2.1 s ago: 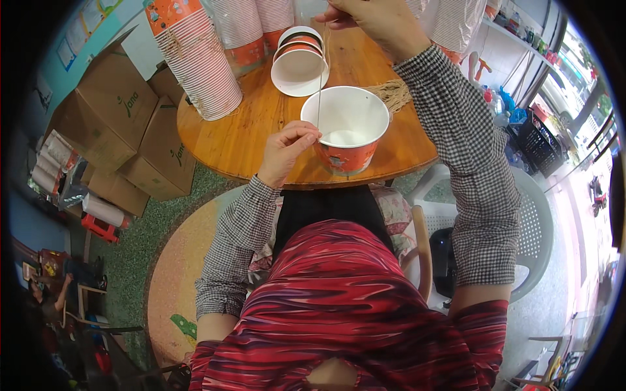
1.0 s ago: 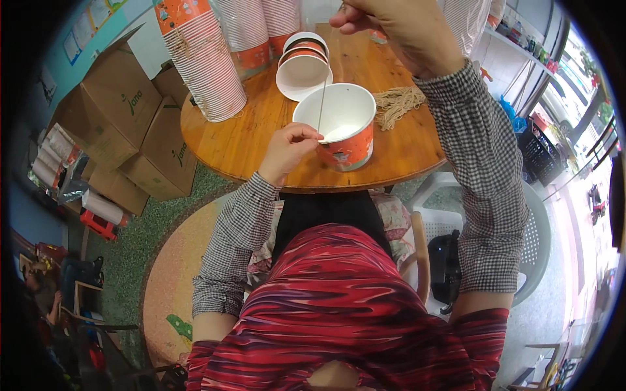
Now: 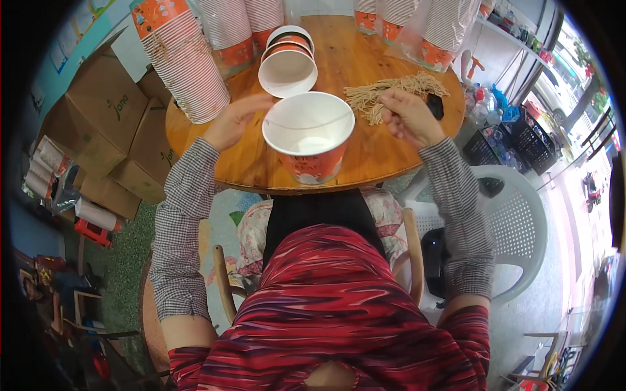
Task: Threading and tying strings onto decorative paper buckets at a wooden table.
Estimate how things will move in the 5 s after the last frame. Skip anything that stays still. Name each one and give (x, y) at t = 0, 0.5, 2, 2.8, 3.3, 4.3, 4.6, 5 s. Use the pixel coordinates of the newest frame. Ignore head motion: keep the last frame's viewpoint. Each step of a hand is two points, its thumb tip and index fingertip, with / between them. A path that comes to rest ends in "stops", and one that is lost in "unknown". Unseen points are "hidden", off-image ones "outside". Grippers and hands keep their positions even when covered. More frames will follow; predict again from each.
orange paper bucket with white inside: (309, 136) (309, 136) (309, 136) (313, 128) (310, 153) (301, 137) stops
piece of tan twine: (328, 122) (321, 146) (330, 152) (342, 137) (341, 111) (330, 124) (336, 121) (339, 121)
left hand: (256, 113)/(268, 107) (321, 171)/(343, 177) (324, 197)/(320, 197) (339, 155)/(340, 130) (287, 163)/(287, 147) (300, 164)/(307, 151) (319, 141)/(322, 136) (329, 139)/(329, 138)
right hand: (386, 97)/(382, 100) (354, 135)/(343, 142) (337, 201)/(340, 196) (404, 88)/(405, 86) (340, 143)/(343, 138) stops

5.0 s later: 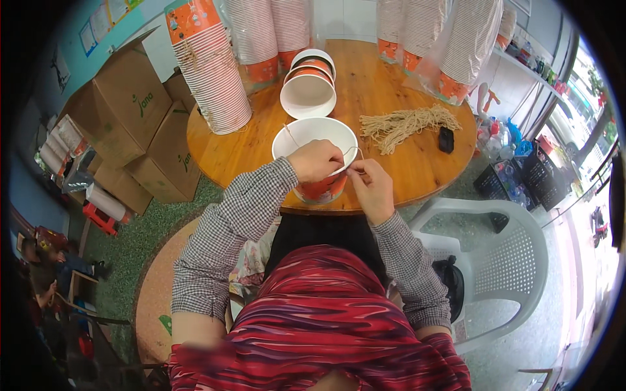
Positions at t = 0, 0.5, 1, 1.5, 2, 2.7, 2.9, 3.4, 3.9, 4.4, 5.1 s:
orange paper bucket with white inside: (316, 158) (330, 155) (326, 154) stops
piece of tan twine: (350, 149) (322, 129) (326, 136) (327, 139) (325, 131) (329, 139) (329, 138) (331, 144) (331, 135) (333, 138) (335, 139)
left hand: (339, 164)/(339, 164) (326, 164)/(326, 162) (327, 165)/(329, 160) (323, 156)/(323, 157) (333, 162)/(331, 167) (331, 159)/(331, 165) (330, 160)/(330, 166) (323, 161)/(324, 158) (320, 162)/(325, 158) (320, 164)/(321, 153) (319, 169)/(319, 163)
right hand: (352, 173)/(353, 167) (340, 167)/(341, 159) (337, 161)/(337, 158) (346, 159)/(342, 151) (339, 146)/(336, 138) (341, 169)/(343, 160) (342, 167)/(343, 161) (361, 162)/(361, 157) (332, 167)/(330, 159) (333, 163)/(326, 162) (330, 170)/(330, 167)

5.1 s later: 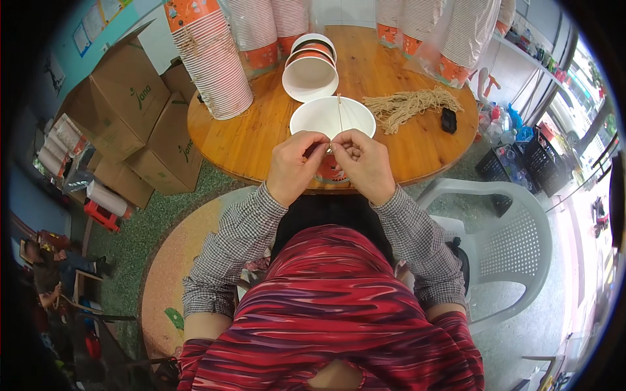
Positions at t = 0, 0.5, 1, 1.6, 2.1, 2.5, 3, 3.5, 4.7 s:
left hand: (325, 146)/(325, 140) (323, 142)/(327, 151) (320, 136)/(329, 142) (328, 141)/(335, 147) (328, 143)/(335, 148) (324, 150)/(324, 146) (326, 149)/(327, 144) (323, 150)/(325, 149) (314, 160)/(312, 156)
right hand: (336, 147)/(336, 144) (336, 146)/(333, 140) (331, 154)/(332, 138) (351, 135)/(344, 136) (342, 147)/(340, 142) (338, 151)/(337, 145) (341, 148)/(341, 145) (348, 143)/(350, 142) (356, 79)/(357, 75)

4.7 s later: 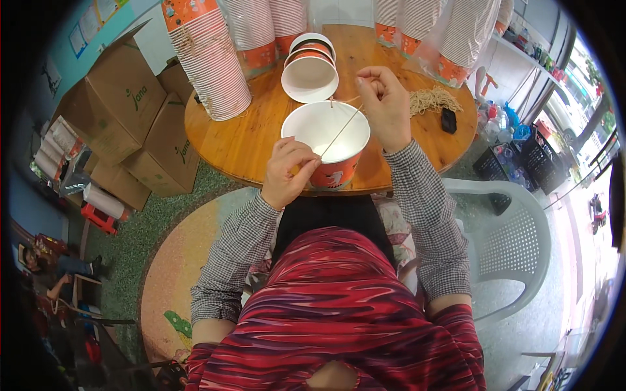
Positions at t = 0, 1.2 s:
piece of tan twine: (354, 114) (333, 151)
left hand: (318, 162)/(316, 158) (296, 162)/(296, 155)
right hand: (361, 80)/(362, 76) (365, 148)/(366, 145)

